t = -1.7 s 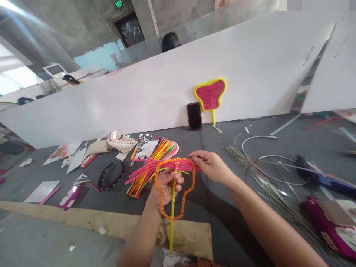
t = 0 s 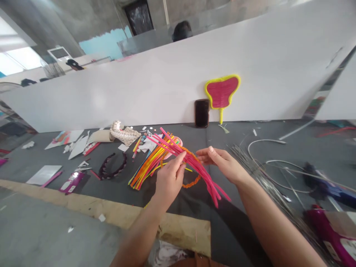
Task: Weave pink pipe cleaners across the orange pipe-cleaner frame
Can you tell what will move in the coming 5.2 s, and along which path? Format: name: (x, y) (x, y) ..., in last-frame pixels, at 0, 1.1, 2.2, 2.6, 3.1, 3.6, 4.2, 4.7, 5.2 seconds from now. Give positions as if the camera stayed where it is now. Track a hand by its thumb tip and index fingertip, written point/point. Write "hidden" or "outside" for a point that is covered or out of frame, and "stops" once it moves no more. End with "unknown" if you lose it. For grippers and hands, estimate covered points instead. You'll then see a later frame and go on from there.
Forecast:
orange pipe-cleaner frame with yellow stem and pink strands: (188, 169) (187, 169) (199, 185) (201, 196) (206, 200) (205, 197) stops
left hand: (184, 165)/(186, 153) (186, 169)/(188, 156) (179, 209)/(183, 192) (204, 257)/(213, 237) (197, 200)/(202, 195) (199, 191)/(203, 182) (196, 175)/(197, 179) (202, 174)/(201, 176) (204, 175)/(206, 174)
right hand: (207, 147)/(195, 155) (195, 164)/(195, 170) (219, 174)/(220, 178) (215, 180)/(211, 179) (218, 167)/(209, 161) (211, 187)/(209, 182) (202, 199)/(203, 196) (204, 199)/(205, 200) (204, 198)/(204, 197)

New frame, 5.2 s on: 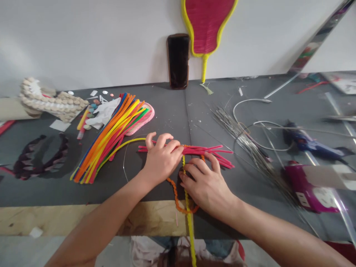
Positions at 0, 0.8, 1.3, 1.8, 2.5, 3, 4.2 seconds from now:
left hand: (182, 152)/(184, 150) (179, 149)/(183, 151) (169, 150)/(179, 146) (182, 171)/(181, 158) (190, 186)/(186, 166) (191, 189)/(186, 169) (189, 191)/(184, 166)
right hand: (183, 179)/(182, 177) (186, 170)/(187, 154) (186, 169)/(187, 155) (191, 161)/(189, 153) (189, 150)/(189, 156) (187, 151)/(189, 156) (187, 152)/(179, 153)

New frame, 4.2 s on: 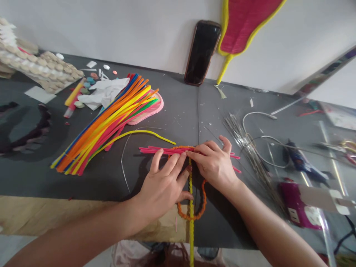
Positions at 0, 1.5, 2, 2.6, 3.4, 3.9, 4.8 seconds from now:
bundle of multicolored pipe cleaners: (103, 124) (103, 124) (103, 124) (103, 124) (113, 108) (106, 110) (105, 123)
left hand: (192, 195)/(189, 168) (190, 198)/(191, 167) (192, 197)/(192, 167) (185, 174)/(186, 159) (106, 126)/(97, 109) (95, 116)/(93, 114) (116, 145)/(119, 143)
right hand: (195, 154)/(186, 153) (204, 154)/(192, 151) (202, 156)/(191, 150) (229, 142)/(220, 137) (263, 149)/(251, 140) (256, 152)/(243, 144) (114, 162)/(91, 149)

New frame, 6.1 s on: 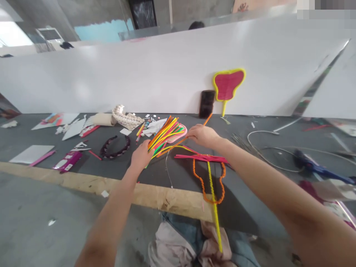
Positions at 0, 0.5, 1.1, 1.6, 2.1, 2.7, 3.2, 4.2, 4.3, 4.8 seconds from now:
single pink pipe cleaner: hidden hidden (215, 126) (277, 174) (251, 173) (229, 165) (232, 165) (235, 167) (241, 165) (228, 166)
left hand: (153, 149)/(151, 142) (153, 148)/(151, 142) (170, 150)/(168, 144) (205, 164)/(205, 166) (205, 163)/(204, 165) (194, 162)/(193, 164) (194, 160)/(195, 161) (192, 168)/(190, 162) (193, 168)/(190, 162) (196, 164)/(193, 163)
right hand: (190, 136)/(186, 138) (167, 140)/(166, 141) (229, 129)/(223, 128) (261, 168)/(258, 173) (240, 169)/(236, 171) (223, 161)/(222, 163) (204, 173)/(202, 171) (202, 162)/(201, 163) (202, 161)/(201, 162) (206, 168)/(204, 169)

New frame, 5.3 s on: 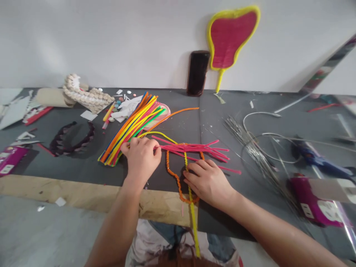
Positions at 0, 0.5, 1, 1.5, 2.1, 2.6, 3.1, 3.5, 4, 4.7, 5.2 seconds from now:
single pink pipe cleaner: (194, 159) (190, 157) (190, 154) (189, 152) (188, 151) (189, 151) (187, 152) (185, 151) stops
left hand: (156, 148)/(157, 150) (186, 173)/(181, 164) (186, 175)/(185, 161) (188, 174)/(184, 160) (187, 173)/(185, 159) (187, 174)/(185, 161) (188, 176)/(185, 161) (190, 177)/(185, 160) (190, 178)/(186, 161) (190, 178)/(185, 162) (164, 153)/(166, 156)
right hand: (185, 178)/(185, 175) (192, 156)/(195, 160) (192, 151)/(195, 156) (194, 149)/(195, 154) (194, 148)/(195, 153) (235, 158)/(237, 158) (212, 156)/(210, 151) (198, 150)/(195, 148) (193, 151)/(192, 152) (186, 151)/(187, 152) (186, 150)/(187, 151)

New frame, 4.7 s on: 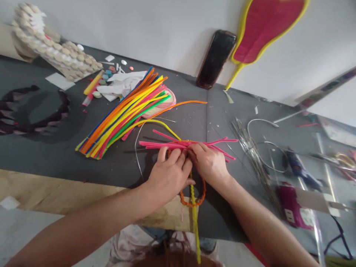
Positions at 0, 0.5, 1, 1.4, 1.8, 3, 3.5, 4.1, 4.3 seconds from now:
left hand: (193, 179)/(188, 161) (168, 150)/(169, 153) (161, 148)/(162, 150) (173, 148)/(174, 144) (172, 161)/(169, 161) (191, 147)/(197, 141) (185, 148)/(193, 137) (171, 138)/(168, 116) (172, 143)/(166, 120)
right hand: (191, 150)/(190, 150) (190, 148)/(190, 149) (191, 149)/(190, 149) (191, 149)/(190, 149) (191, 149)/(189, 148) (193, 149)/(188, 148) (188, 146)/(185, 148) (199, 153)/(196, 155) (196, 150)/(194, 151)

